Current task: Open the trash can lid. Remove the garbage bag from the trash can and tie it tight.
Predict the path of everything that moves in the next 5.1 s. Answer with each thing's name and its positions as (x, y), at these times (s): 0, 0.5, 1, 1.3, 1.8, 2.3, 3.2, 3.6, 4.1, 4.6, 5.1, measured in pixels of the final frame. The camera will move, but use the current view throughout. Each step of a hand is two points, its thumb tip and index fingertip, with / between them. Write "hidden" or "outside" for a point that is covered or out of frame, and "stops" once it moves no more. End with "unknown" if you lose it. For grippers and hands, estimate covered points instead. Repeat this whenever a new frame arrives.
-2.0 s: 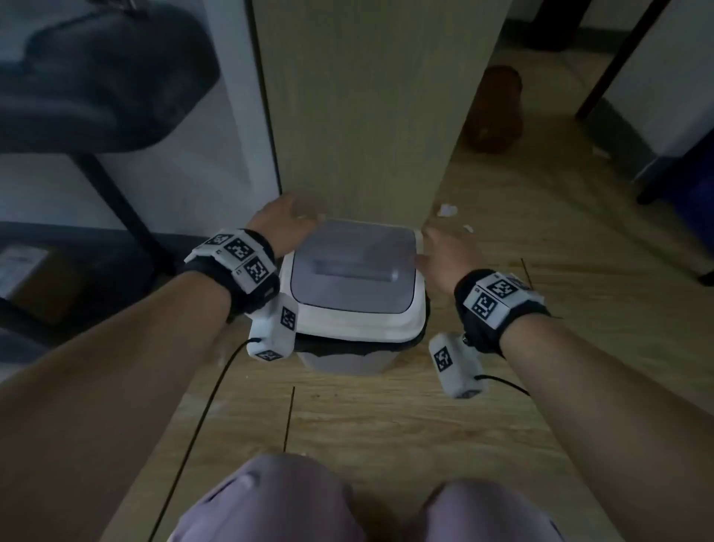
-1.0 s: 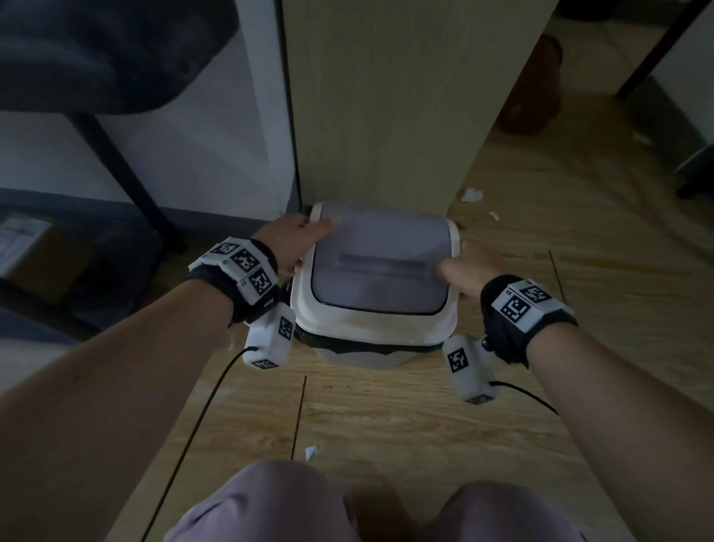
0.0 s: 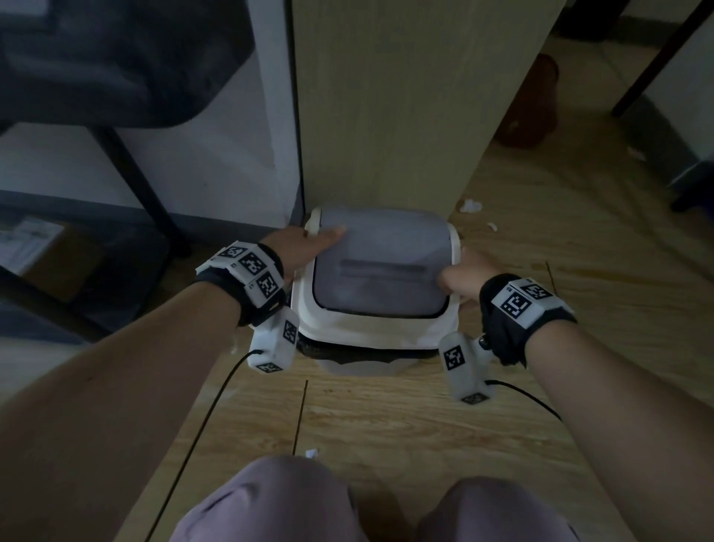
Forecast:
grey and white trash can lid: (379, 276) (414, 253) (450, 256) (519, 267) (592, 331) (512, 369) (498, 385) stops
filled black garbage bag: (368, 352) (368, 352) (368, 352) (368, 352) (368, 352) (368, 352) (368, 352) (368, 352) (369, 290) (373, 291) (368, 286)
left hand: (352, 218)/(326, 240) (387, 206)/(347, 224) (429, 190)/(371, 214) (510, 199)/(442, 213) (594, 288)/(523, 284) (500, 341)/(486, 336) (420, 223)/(411, 223) (304, 252)/(300, 258) (292, 283)/(296, 287) (302, 292)/(303, 280) (287, 261)/(285, 267)
right hand: (444, 284)/(438, 281) (485, 272)/(483, 265) (532, 261)/(528, 243) (603, 273)/(598, 269) (673, 351)/(665, 355) (578, 377)/(571, 363) (484, 258)/(469, 257) (447, 284)/(437, 281) (447, 304)/(438, 309) (454, 297)/(454, 303) (462, 276)/(461, 279)

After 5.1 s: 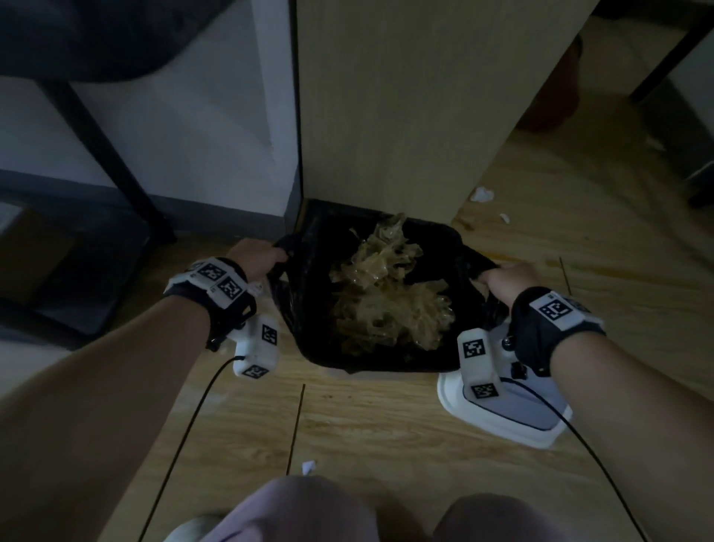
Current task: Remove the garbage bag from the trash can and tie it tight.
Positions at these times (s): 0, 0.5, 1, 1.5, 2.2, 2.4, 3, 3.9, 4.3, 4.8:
filled black garbage bag: (383, 293) (395, 311) (396, 346) (395, 343) (392, 327) (393, 330) (410, 350) (428, 354) (435, 366) (422, 355)
left hand: (286, 257)/(283, 264) (317, 256)/(304, 268) (326, 322)/(305, 315) (301, 260)/(294, 264) (295, 199)/(300, 219) (287, 179)/(294, 197) (303, 211)/(330, 174) (458, 209)/(451, 200) (467, 278)/(463, 285) (452, 274)/(439, 281)
right hand: (486, 281)/(482, 283) (496, 280)/(494, 298) (485, 352)/(506, 369) (520, 309)/(533, 313) (522, 255)/(485, 230) (531, 253)/(502, 237) (564, 294)/(527, 252) (530, 253)/(525, 239) (480, 231)/(485, 217) (465, 269)/(475, 275)

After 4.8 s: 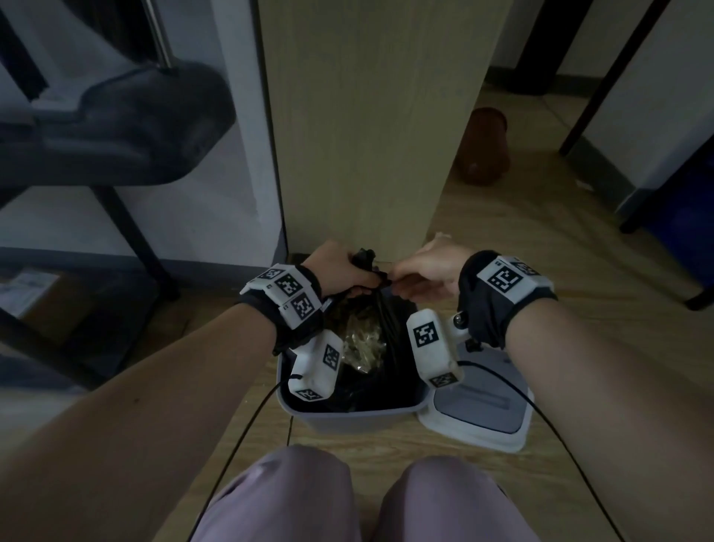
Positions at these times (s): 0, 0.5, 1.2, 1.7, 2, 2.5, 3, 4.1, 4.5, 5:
left hand: (379, 284)/(368, 288) (376, 271)/(368, 292) (358, 261)/(365, 264) (368, 249)/(361, 263) (371, 243)/(364, 260) (324, 250)/(318, 265) (307, 268)/(299, 283) (359, 255)/(361, 264) (381, 279)/(386, 272) (375, 262)/(369, 274)
right hand: (387, 279)/(392, 281) (395, 260)/(391, 260) (359, 294)/(367, 287) (379, 262)/(379, 259) (358, 259)/(367, 275) (395, 296)/(405, 300) (432, 319)/(440, 324) (412, 235)/(411, 237) (381, 219)/(382, 221) (381, 269)/(374, 255)

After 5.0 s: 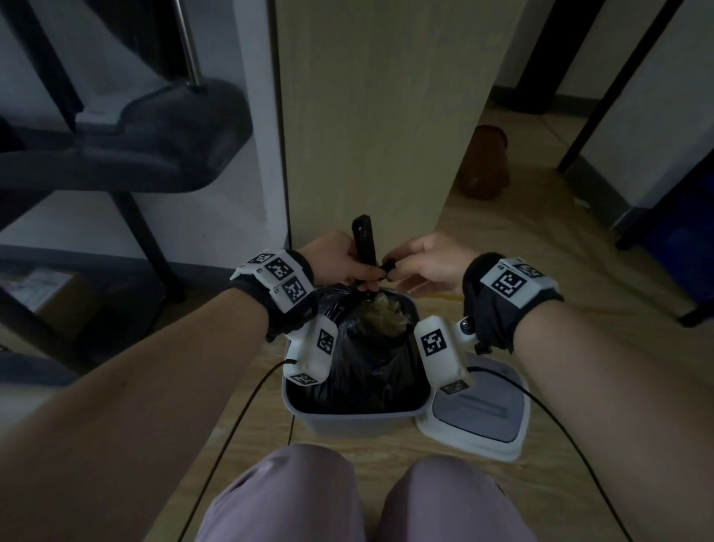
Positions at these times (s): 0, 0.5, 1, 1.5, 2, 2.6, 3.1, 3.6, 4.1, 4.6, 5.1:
filled black garbage bag: (364, 346) (362, 345) (363, 336) (361, 336) (359, 340) (363, 335) (366, 329) (365, 328) (366, 330) (364, 336) (364, 304)
left hand: (382, 271)/(376, 282) (376, 271)/(368, 283) (378, 251)/(376, 255) (376, 251)/(375, 246) (372, 272)/(382, 265) (378, 253)/(369, 259) (380, 247)/(379, 245) (374, 248)/(380, 237) (369, 254)/(373, 243) (378, 259)/(376, 245) (389, 204)/(388, 190)
right hand: (388, 277)/(381, 263) (402, 261)/(405, 259) (379, 265)/(377, 266) (374, 271)/(373, 265) (381, 272)/(379, 267) (384, 263)/(381, 265) (385, 272)/(384, 263) (384, 261)/(385, 240) (374, 248)/(371, 239) (394, 236)/(395, 221) (378, 225)/(379, 223)

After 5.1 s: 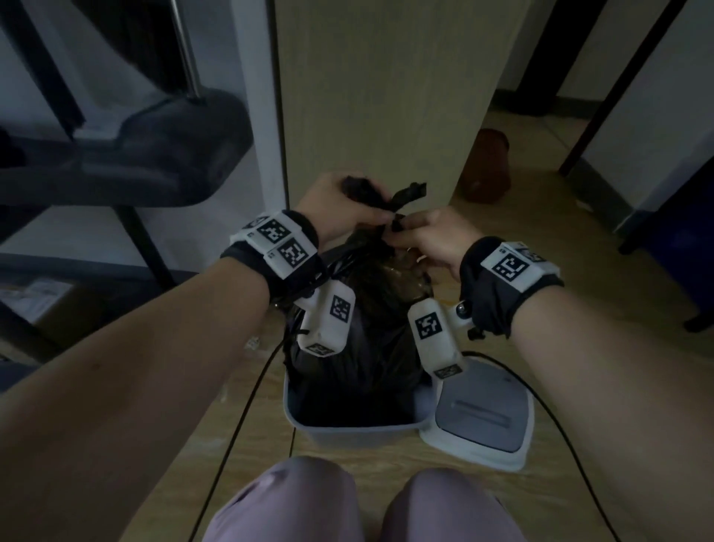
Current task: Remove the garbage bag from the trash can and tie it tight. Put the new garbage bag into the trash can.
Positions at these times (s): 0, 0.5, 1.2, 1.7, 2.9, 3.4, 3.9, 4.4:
filled black garbage bag: (366, 318) (421, 214) (401, 265) (404, 279) (414, 271) (409, 282) stops
left hand: (390, 217)/(390, 202) (410, 154)/(401, 139) (394, 246)/(394, 230) (394, 263)/(395, 250) (398, 237)/(397, 221) (325, 190)/(326, 164) outside outside
right hand: (379, 237)/(381, 234) (454, 122)/(458, 129) (416, 223)/(413, 229) (416, 267)/(411, 251) (445, 228)/(431, 225) (364, 170)/(341, 169) outside outside

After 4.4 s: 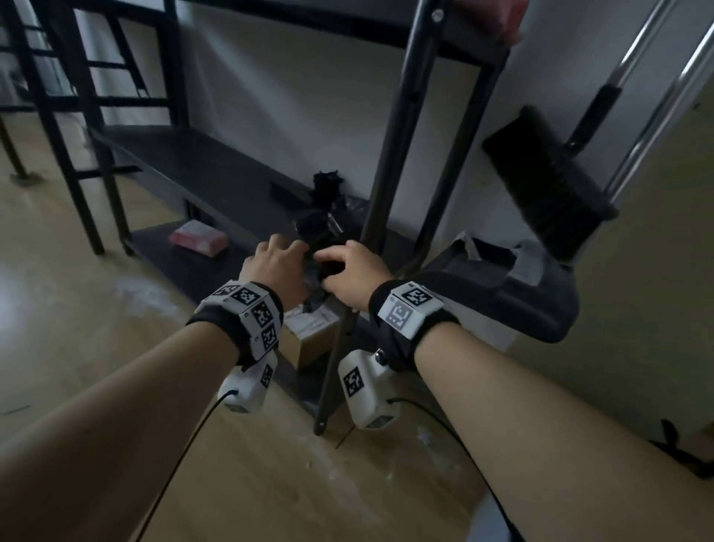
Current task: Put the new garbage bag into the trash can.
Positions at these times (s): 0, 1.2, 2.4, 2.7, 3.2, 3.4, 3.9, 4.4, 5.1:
empty black garbage bag: (324, 235) (435, 315) outside outside (632, 482) (622, 499) (604, 407) (654, 403) (617, 480)
small black plastic bundle: (326, 186) (300, 263) hidden hidden hidden (467, 463) outside stops
left hand: (309, 279)/(305, 248) (410, 342)/(423, 279) (694, 541)/(666, 492) (646, 455)/(624, 443) (508, 379)/(505, 411) (504, 383)/(496, 402) (565, 397)/(527, 421) (602, 387)/(595, 391) outside
right hand: (327, 277)/(313, 254) (564, 325)/(575, 321) outside outside outside outside outside outside outside

